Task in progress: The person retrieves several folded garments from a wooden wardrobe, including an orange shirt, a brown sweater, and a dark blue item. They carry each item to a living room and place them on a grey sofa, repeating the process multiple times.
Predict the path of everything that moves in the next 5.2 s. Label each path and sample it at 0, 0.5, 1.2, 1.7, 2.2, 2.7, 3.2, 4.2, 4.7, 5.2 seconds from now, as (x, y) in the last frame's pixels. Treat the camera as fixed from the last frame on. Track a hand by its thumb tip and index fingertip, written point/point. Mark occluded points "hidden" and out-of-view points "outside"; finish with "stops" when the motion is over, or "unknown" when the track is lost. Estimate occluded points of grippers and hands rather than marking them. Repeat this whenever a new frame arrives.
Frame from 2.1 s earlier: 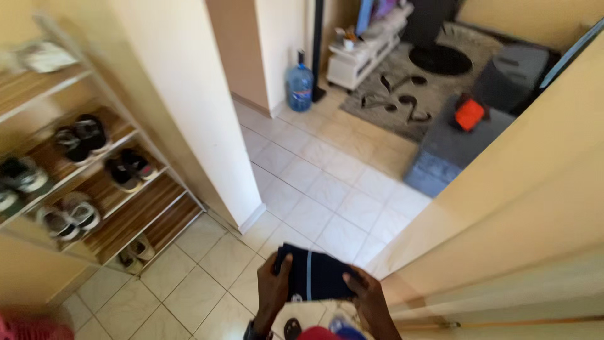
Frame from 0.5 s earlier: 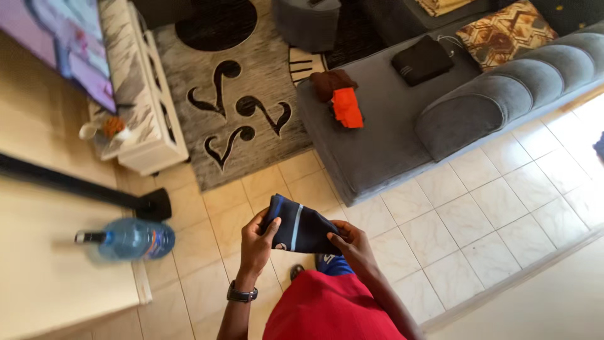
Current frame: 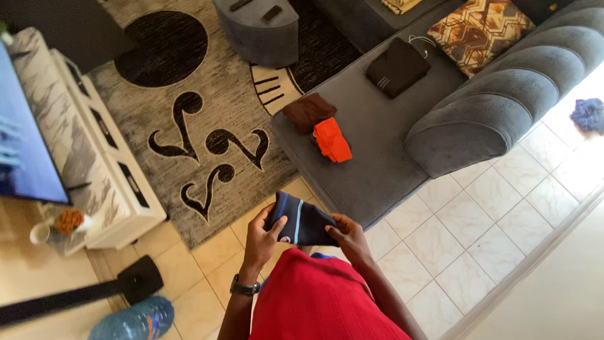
navy beanie with light blue stripe: (303, 222) (310, 145) (292, 82) (283, 75) (263, 56) (263, 46) (254, 45) (249, 46) (249, 49) (251, 51)
left hand: (285, 215)/(283, 202) (297, 127)/(299, 124) (285, 68)/(287, 70) (278, 59)/(282, 61) (264, 42)/(266, 50) (263, 31)/(267, 38) (256, 32)/(259, 39) (251, 33)/(255, 40) (250, 36)/(253, 43) (253, 38)/(256, 46)
right hand: (329, 226)/(326, 218) (324, 162)/(326, 158) (300, 96)/(309, 95) (289, 90)/(298, 93) (268, 68)/(277, 72) (268, 59)/(277, 64) (253, 45)/(264, 59) (248, 45)/(259, 58) (248, 48)/(258, 60) (251, 51)/(259, 62)

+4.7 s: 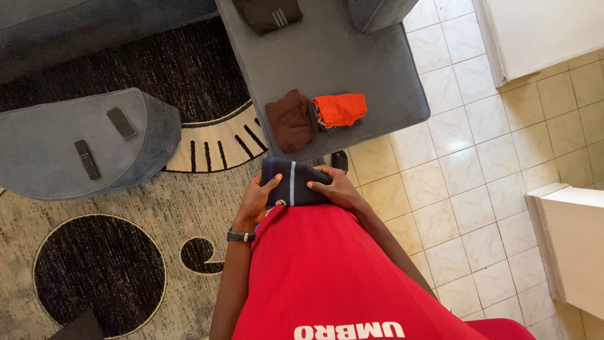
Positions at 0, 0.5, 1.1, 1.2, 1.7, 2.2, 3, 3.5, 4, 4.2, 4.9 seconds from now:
navy beanie with light blue stripe: (296, 182) (300, 180) (298, 175) (298, 174) (310, 150) (306, 146) (365, 137) (361, 111) (361, 110) (358, 109) (317, 126)
folded orange garment: (340, 110) (340, 110) (340, 110) (340, 110) (340, 110) (340, 110) (340, 110) (340, 104) (338, 103) (333, 102) (296, 119)
left hand: (279, 176)/(283, 174) (282, 173)/(286, 171) (280, 168)/(284, 166) (280, 167)/(284, 165) (291, 151)/(293, 147) (290, 143)/(287, 140) (330, 125)/(325, 123) (329, 108)/(321, 106) (327, 109)/(321, 110) (316, 107)/(311, 110) (277, 131)/(271, 129)
right hand: (308, 184)/(309, 175) (311, 182)/(312, 173) (310, 176)/(311, 167) (310, 176)/(312, 167) (337, 146)/(338, 135) (324, 147)/(326, 141) (373, 129)/(367, 128) (369, 98)/(363, 103) (359, 110)/(361, 108) (355, 110)/(356, 108) (316, 123)/(319, 124)

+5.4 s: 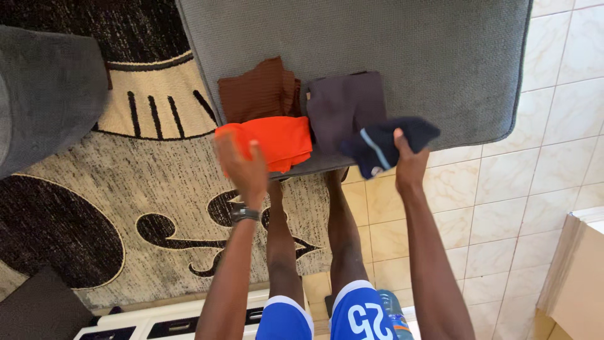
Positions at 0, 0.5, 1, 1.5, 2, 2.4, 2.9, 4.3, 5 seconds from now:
navy beanie with light blue stripe: (387, 144) (389, 123) (395, 123) (400, 131) (373, 102) (353, 98) (355, 93) outside hidden
folded grey-purple garment: (344, 107) (360, 99) (359, 98) (349, 136) (349, 136) (349, 136) (349, 136) (349, 136) hidden
left hand: (259, 141)/(236, 128) (346, 115)/(327, 98) (358, 126)/(348, 100) (326, 120)/(324, 100) (332, 108)/(332, 93) (322, 104)/(307, 94) (318, 98)/(307, 92) outside outside
right hand: (397, 131)/(394, 130) (395, 112)/(394, 110) (398, 113)/(394, 111) (413, 122)/(410, 122) (396, 103)/(392, 94) (378, 100)/(385, 102) (389, 100)/(394, 90) outside outside

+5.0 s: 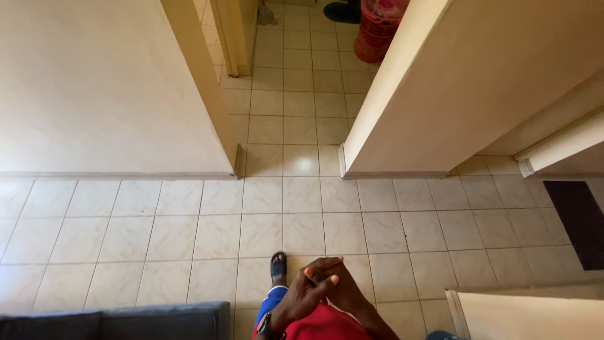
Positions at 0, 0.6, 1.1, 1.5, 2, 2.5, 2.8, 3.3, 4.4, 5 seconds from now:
left hand: (336, 277)/(342, 260) (313, 88)/(319, 87) (294, 22)/(297, 22) outside outside outside outside outside outside outside
right hand: (309, 271)/(309, 280) (298, 102)/(303, 119) (289, 39)/(288, 38) outside outside outside outside outside outside outside

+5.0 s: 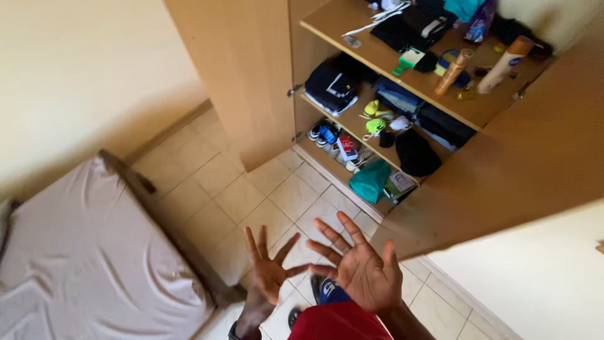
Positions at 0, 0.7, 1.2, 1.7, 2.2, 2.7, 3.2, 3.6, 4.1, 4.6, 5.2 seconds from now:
brown ribbed beanie with beige cuff: (422, 23) (422, 23) (422, 23) (419, 25) (397, 40) (371, 58) (341, 166) (341, 257) outside outside outside
left hand: (285, 294)/(250, 221) (301, 111)/(302, 95) (327, 26)/(335, 23) (329, 7)/(340, 11) (321, 10)/(332, 20) (336, 44)/(348, 51) (337, 138)/(344, 147) (353, 220)/(357, 230) outside outside outside
right hand: (380, 256)/(338, 210) (329, 81)/(328, 80) (386, 39)/(386, 38) (414, 9)/(421, 13) outside (368, 54)/(374, 54) (338, 169)/(347, 170) (326, 267)/(350, 266) outside outside outside

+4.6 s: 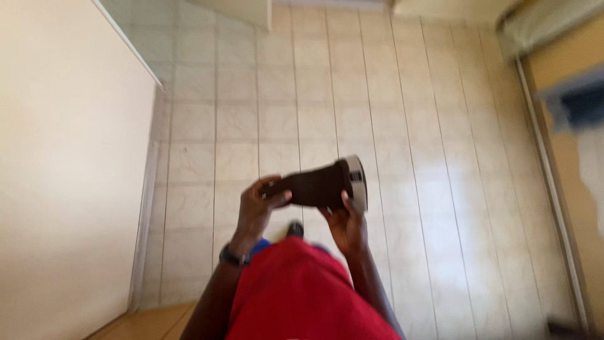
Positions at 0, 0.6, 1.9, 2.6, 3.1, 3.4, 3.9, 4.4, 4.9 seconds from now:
brown ribbed beanie with beige cuff: (321, 186) (252, 50) outside outside outside outside outside outside outside
left hand: (288, 195)/(282, 179) (229, 67)/(226, 66) outside outside outside outside outside outside outside
right hand: (346, 193)/(337, 181) (275, 40)/(266, 38) outside outside outside outside outside outside outside

